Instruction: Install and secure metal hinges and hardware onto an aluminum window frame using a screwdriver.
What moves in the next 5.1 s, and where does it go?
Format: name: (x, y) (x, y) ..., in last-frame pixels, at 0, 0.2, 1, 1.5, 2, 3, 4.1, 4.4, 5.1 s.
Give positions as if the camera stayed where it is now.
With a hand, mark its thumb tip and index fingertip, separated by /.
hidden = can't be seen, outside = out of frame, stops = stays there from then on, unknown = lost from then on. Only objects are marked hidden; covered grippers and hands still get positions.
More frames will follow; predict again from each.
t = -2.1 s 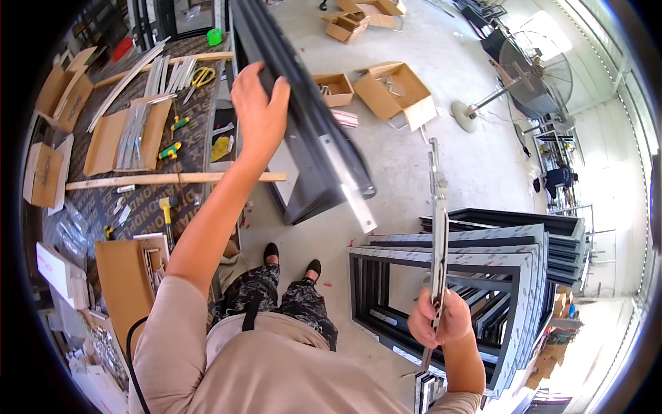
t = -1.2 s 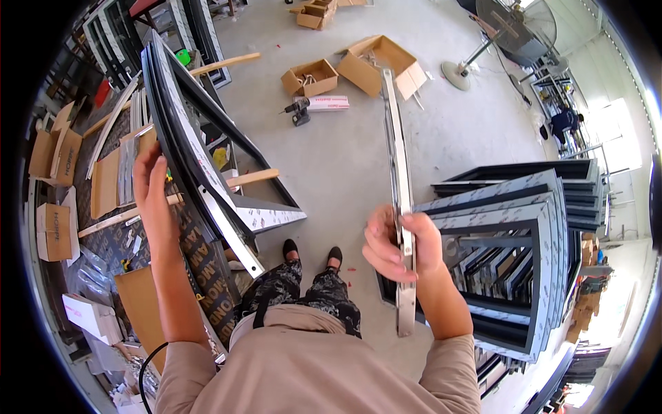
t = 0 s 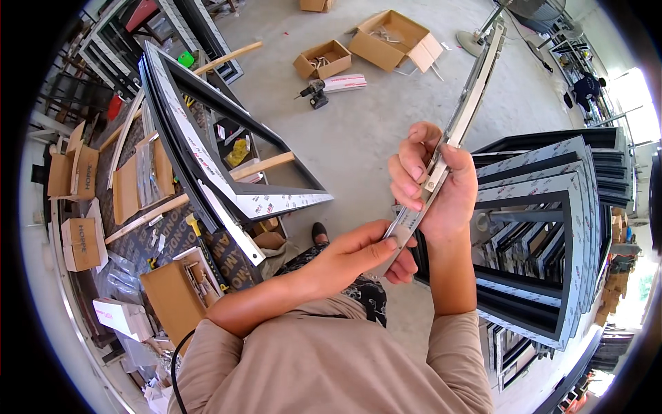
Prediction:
long silver metal hinge: (443, 157) (439, 159) (446, 150) (441, 133) (435, 133) (434, 162) (418, 174) (423, 176) (407, 179)
left hand: (393, 238)/(411, 245) (395, 230)/(415, 243) (377, 232)/(381, 251) (376, 231)/(381, 244) (366, 224)/(376, 225) (378, 235)/(395, 231) (359, 188)/(395, 221) (375, 213)/(391, 220) (382, 226)/(379, 226)
right hand: (454, 142)/(419, 135) (450, 142)/(412, 135) (492, 111)/(447, 104) (468, 123)/(416, 119) (461, 137)/(406, 129) (472, 128)/(429, 123) (460, 128)/(429, 119) (463, 127)/(439, 114) (443, 136)/(401, 128)

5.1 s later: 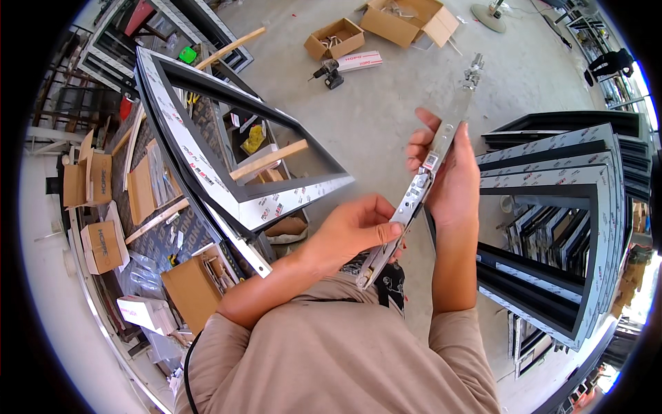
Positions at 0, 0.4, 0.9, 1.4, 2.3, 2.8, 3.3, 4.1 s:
dark aluminum window frame: (221, 153) (221, 153) (221, 153) (221, 153) (221, 153) (221, 153) (221, 153) (222, 130)
long silver metal hinge: (427, 172) (423, 182) (444, 178) (440, 150) (440, 135) (459, 191) (437, 287) (416, 210)
left hand: (399, 226)/(397, 224) (410, 222)/(404, 218) (406, 231)/(424, 248) (389, 215)/(415, 235) (398, 212)/(415, 228) (407, 293)/(410, 285) (458, 257)/(465, 178) (218, 196)/(217, 174)
right hand: (466, 122)/(420, 114) (453, 130)/(416, 118) (479, 123)/(445, 102) (471, 124)/(425, 101) (452, 141)/(419, 120) (467, 245)/(436, 217) (433, 318)/(408, 288) (411, 247)/(406, 224)

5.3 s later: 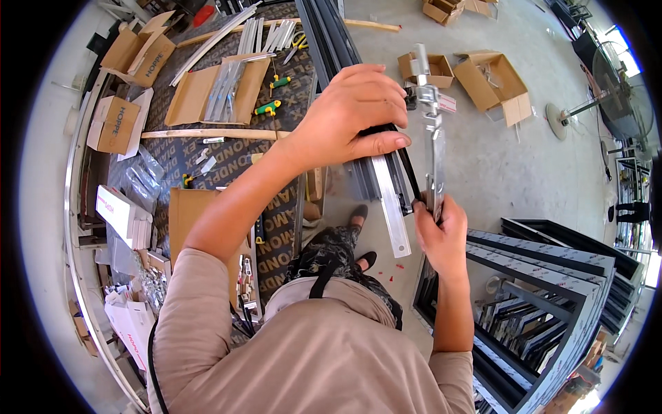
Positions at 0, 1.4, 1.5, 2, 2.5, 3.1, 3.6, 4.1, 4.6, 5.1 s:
dark aluminum window frame: (352, 93) (430, 108) (430, 107) (433, 108) (437, 111) (442, 129) (442, 122) (440, 124) (447, 127) (446, 130)
long silver metal hinge: (434, 155) (505, 160) (520, 171) (532, 186) (526, 282) (527, 287) (525, 272) (520, 224) (520, 201) (522, 204)
left hand: (404, 145)/(399, 126) (515, 113)/(505, 105) (513, 113)/(503, 105) (519, 122)/(518, 116) (527, 137)/(514, 127) (529, 137)/(511, 124) (531, 126)/(509, 113) (532, 119)/(504, 113) (538, 111)/(502, 112) (537, 111)/(507, 114)
right hand: (416, 207)/(419, 209) (486, 189)/(488, 187) (501, 184)/(501, 183) (529, 186)/(515, 182) (533, 307)/(511, 316) (531, 320)/(514, 328) (529, 303)/(510, 315) (525, 241)/(507, 257) (527, 198)/(507, 225) (526, 212)/(514, 240)

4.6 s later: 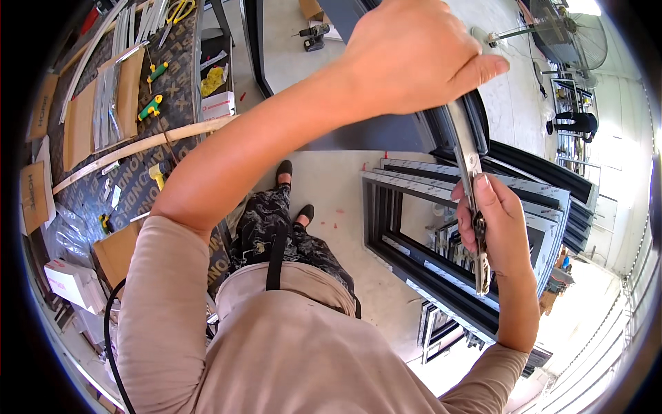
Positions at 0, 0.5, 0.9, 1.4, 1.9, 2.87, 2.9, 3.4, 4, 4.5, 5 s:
dark aluminum window frame: (362, 78) (362, 83) (364, 79) (364, 80) (364, 74) (402, 63) (398, 62) (421, 73) (401, 48) (283, 45) (226, 124)
long silver metal hinge: (471, 171) (473, 173) (470, 173) (474, 170) (474, 168) (478, 183) (477, 185) (468, 232) (484, 219) (439, 174) (452, 186)
left hand: (504, 68)/(444, 63) (501, 66)/(450, 63) (502, 63)/(447, 64) (497, 53)/(448, 59) (498, 54)/(453, 59) (476, 46)/(438, 48) (475, 46)/(438, 49) (464, 22)/(426, 34) (452, 60)/(439, 49) (318, 95)/(298, 14) (240, 83)/(222, 49)
right hand: (481, 170)/(455, 196) (480, 188)/(466, 213) (473, 190)/(463, 219) (484, 181)/(468, 214) (482, 180)/(471, 218) (468, 152)/(453, 186) (468, 156)/(455, 191) (477, 255)/(467, 271) (482, 249)/(456, 251) (439, 177)/(427, 187) (457, 173)/(447, 181)

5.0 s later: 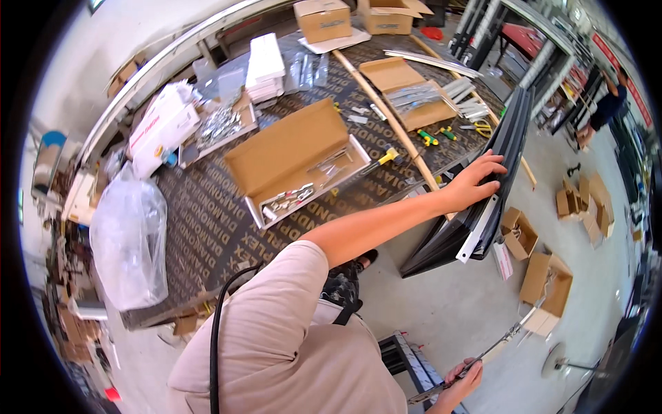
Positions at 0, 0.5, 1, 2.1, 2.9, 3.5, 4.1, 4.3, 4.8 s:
dark aluminum window frame: (486, 191) (482, 175) stops
long silver metal hinge: (476, 360) (452, 300) (295, 197) (252, 205) (170, 234) stops
open cardboard hardware box: (297, 164) (297, 164) (297, 164) (249, 181) (166, 210) stops
white HOPO hardware box: (266, 57) (266, 57) (266, 57) (266, 57) (279, 61) (297, 128) (282, 138) (264, 128) (279, 151)
left hand: (496, 192)/(505, 176) (417, 177)/(422, 175) (237, 200)/(239, 201) (219, 235)/(217, 238) (194, 202)/(189, 196) (285, 161)/(291, 169) (267, 178)/(269, 180) (256, 150)/(257, 141) (283, 188)/(273, 175)
right hand: (481, 363)/(468, 364) (427, 320)/(431, 320) (305, 208)/(308, 204) (314, 171)/(320, 171) (298, 67)/(307, 71) (321, 171)/(326, 175) (287, 182)/(285, 176) (254, 179)/(250, 181) (299, 151)/(304, 154)

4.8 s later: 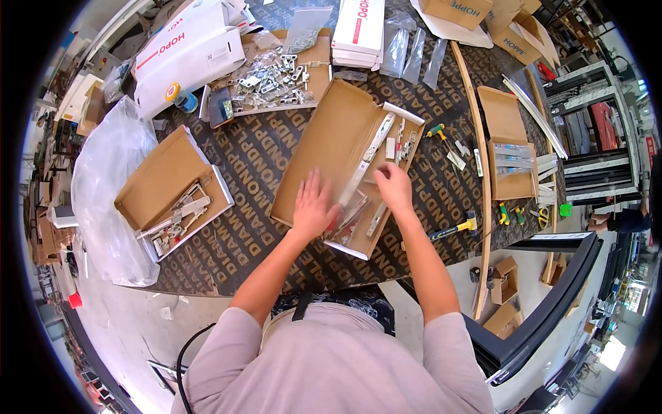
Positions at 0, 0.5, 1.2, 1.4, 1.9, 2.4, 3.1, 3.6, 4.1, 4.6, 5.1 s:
dark aluminum window frame: (533, 316) (533, 316) (533, 316) (533, 316) (533, 316) (533, 316) (521, 329) (518, 343) stops
metal hinge with red clip: (364, 166) (366, 174) (462, 372) (473, 411) outside outside (427, 413) outside outside outside (472, 407)
left hand: (338, 204)/(329, 180) (326, 196)/(326, 185) (456, 323)/(468, 317) (463, 370)/(468, 364) (461, 413)/(461, 409) outside/(458, 412) (507, 378)/(511, 371) (509, 393)/(512, 385) (513, 391)/(515, 382) (523, 386)/(526, 370) (528, 386)/(528, 369)
right hand: (375, 169)/(377, 169) (376, 161)/(381, 162) (446, 380)/(466, 369) (413, 385)/(418, 377) (422, 410)/(441, 411) outside/(437, 412) outside outside outside outside outside

